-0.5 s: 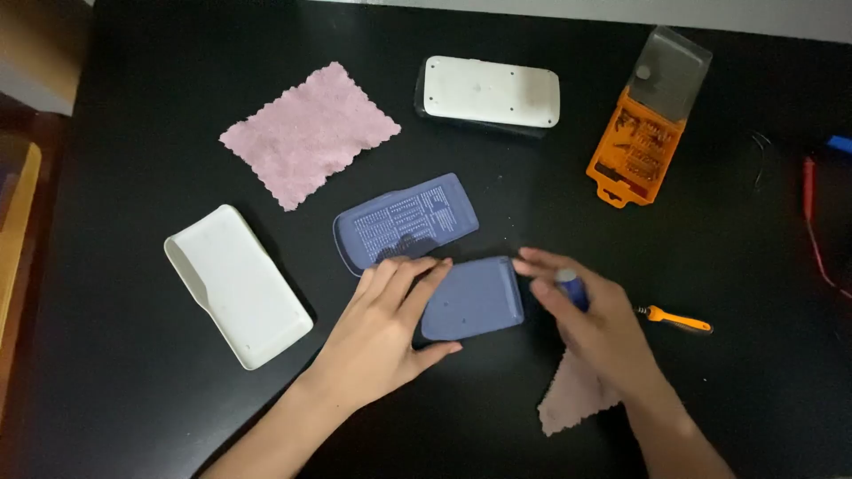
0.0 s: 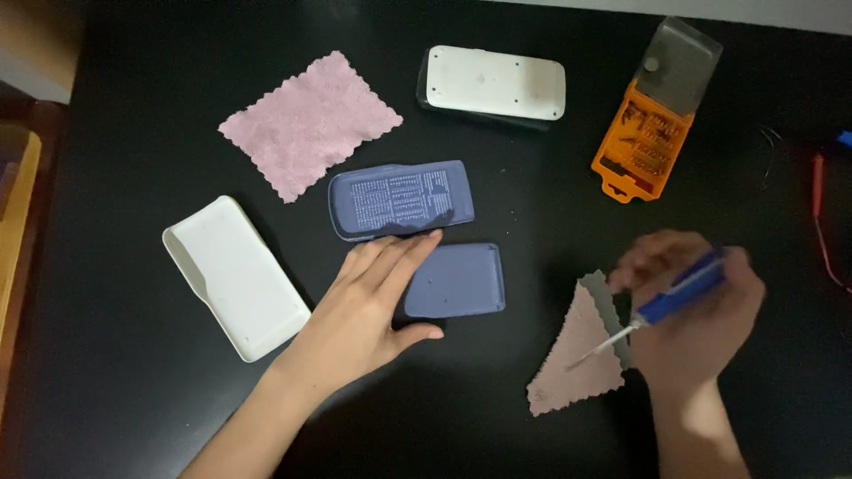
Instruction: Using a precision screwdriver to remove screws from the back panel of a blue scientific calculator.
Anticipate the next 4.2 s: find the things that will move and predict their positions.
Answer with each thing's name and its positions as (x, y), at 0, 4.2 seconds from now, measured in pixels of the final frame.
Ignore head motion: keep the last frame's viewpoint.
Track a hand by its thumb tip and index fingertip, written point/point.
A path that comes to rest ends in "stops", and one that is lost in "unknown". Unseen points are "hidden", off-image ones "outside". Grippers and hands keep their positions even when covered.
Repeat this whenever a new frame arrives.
blue and gray precision screwdriver: (662, 305) (641, 293)
left hand: (440, 333)/(433, 237) (446, 343)/(419, 255)
right hand: (735, 251)/(653, 255) (746, 266)/(668, 265)

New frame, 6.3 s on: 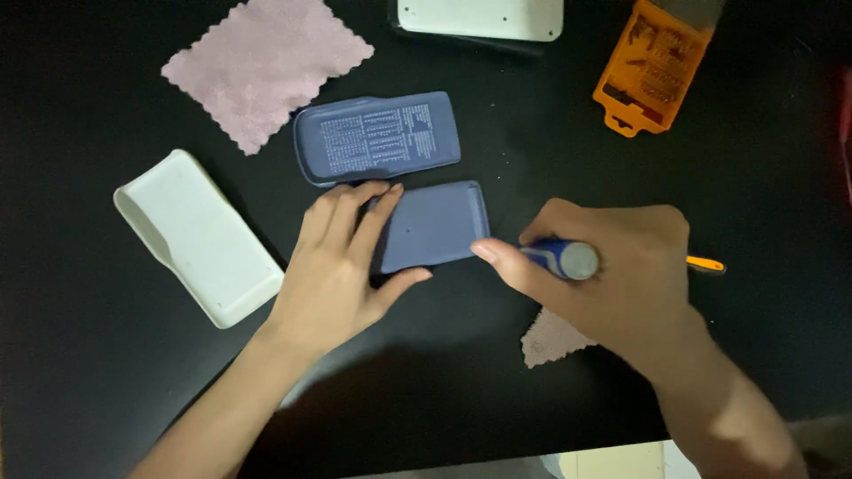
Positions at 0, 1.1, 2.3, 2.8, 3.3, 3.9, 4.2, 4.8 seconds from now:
left hand: (431, 271)/(396, 190) (477, 254)/(465, 192) (478, 256)/(465, 194) (457, 273)/(427, 191) (432, 277)/(403, 184) stops
right hand: (475, 254)/(538, 263) (559, 241)/(543, 220) (581, 278)/(534, 255) (558, 251)/(538, 215) (563, 291)/(562, 266) (572, 269)/(561, 240) (577, 263)/(553, 237) (577, 263)/(559, 227)

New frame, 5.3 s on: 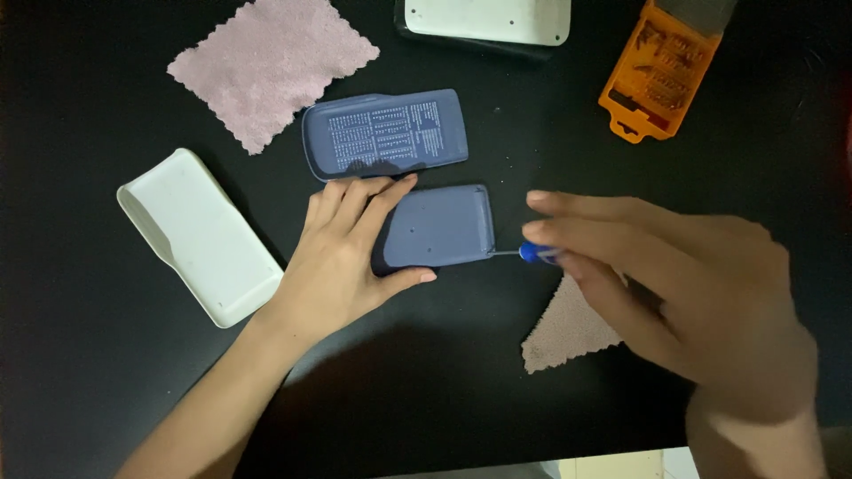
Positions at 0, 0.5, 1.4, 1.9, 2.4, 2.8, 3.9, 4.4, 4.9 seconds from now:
blue and gray precision screwdriver: (547, 253) (558, 248) (549, 258) (559, 252) (555, 251) (554, 247) (566, 265) (566, 263) (573, 258)
right hand: (562, 259)/(538, 224) (532, 264)/(553, 207) (548, 293)/(537, 237) (564, 253)/(557, 209) (563, 273)/(548, 232) (533, 279)/(548, 207) (547, 299)/(554, 240) (555, 295)/(561, 232) (579, 296)/(553, 223)

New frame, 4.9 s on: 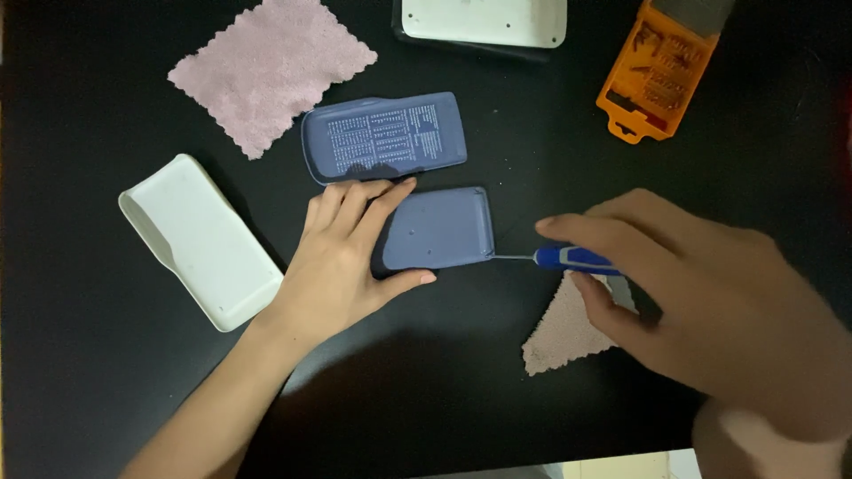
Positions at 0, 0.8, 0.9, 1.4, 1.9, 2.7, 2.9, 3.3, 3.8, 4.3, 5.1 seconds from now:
blue scientific calculator: (413, 230) (415, 231) (414, 230) (414, 230) (410, 234) (410, 234) (410, 234) (410, 234) (410, 234) (413, 236) (401, 243)
blue and gray precision screwdriver: (571, 259) (569, 274) (569, 272) (576, 270) (616, 254) (592, 261) (600, 250) (590, 252) (608, 237) (600, 176) (587, 232)
tiny dark screw: hidden hidden hidden hidden (463, 253) (424, 266) (390, 241) (324, 192) (248, 135) stops
left hand: (434, 278)/(411, 183) (435, 279)/(412, 184) (436, 278)/(411, 184) (435, 278)/(411, 184) (430, 278)/(426, 233) (420, 267)/(418, 260) (311, 175)/(307, 179) (236, 137)/(234, 136) (220, 134)/(224, 120) (451, 286)/(432, 211) (452, 329)/(456, 238)
right hand: (577, 297)/(550, 224) (547, 326)/(546, 232) (546, 309)/(552, 223) (593, 292)/(564, 226) (664, 307)/(636, 228) (641, 309)/(608, 240) (645, 294)/(619, 221) (634, 299)/(610, 216) (653, 283)/(638, 208) (615, 206)/(653, 135) (601, 266)/(611, 178)

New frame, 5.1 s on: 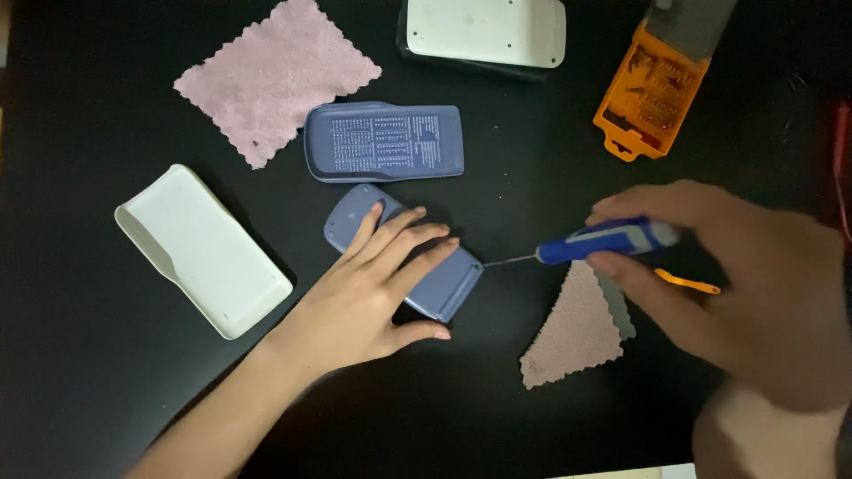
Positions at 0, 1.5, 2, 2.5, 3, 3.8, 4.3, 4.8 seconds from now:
blue and gray precision screwdriver: (584, 245) (555, 248) (543, 256) (541, 250) (527, 273) (533, 260) (544, 254) (532, 257)
right hand: (598, 277)/(608, 193) (553, 270)/(565, 217) (536, 290)/(551, 204) (530, 259)/(555, 197) (513, 296)/(518, 232) (535, 295)/(547, 257) (600, 252)/(594, 253) (571, 268)/(592, 224)

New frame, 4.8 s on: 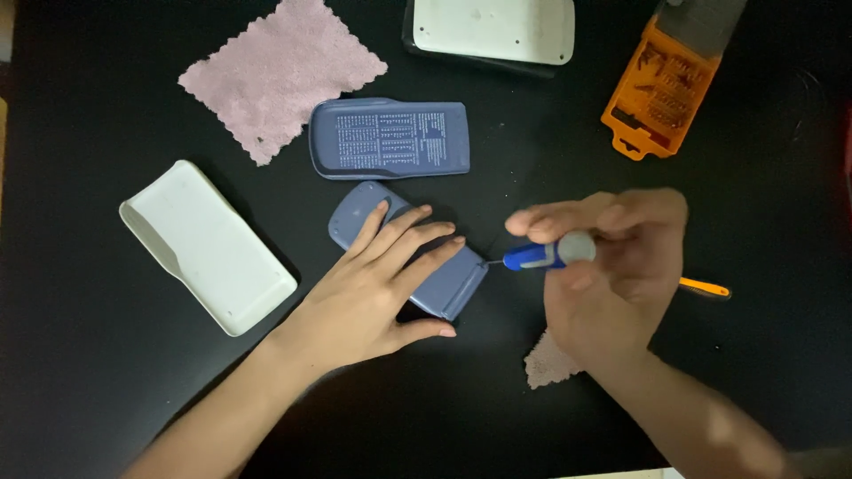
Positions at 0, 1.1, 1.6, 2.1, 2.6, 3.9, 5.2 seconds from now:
blue and gray precision screwdriver: (538, 255) (560, 238) (526, 265) (555, 256) (549, 271) (556, 278) (557, 268)
right hand: (578, 267)/(600, 222) (598, 221)/(547, 223) (531, 280)/(517, 233) (560, 270)/(572, 221) (552, 318)/(537, 281) (568, 304)/(548, 270) (536, 282)/(557, 244)

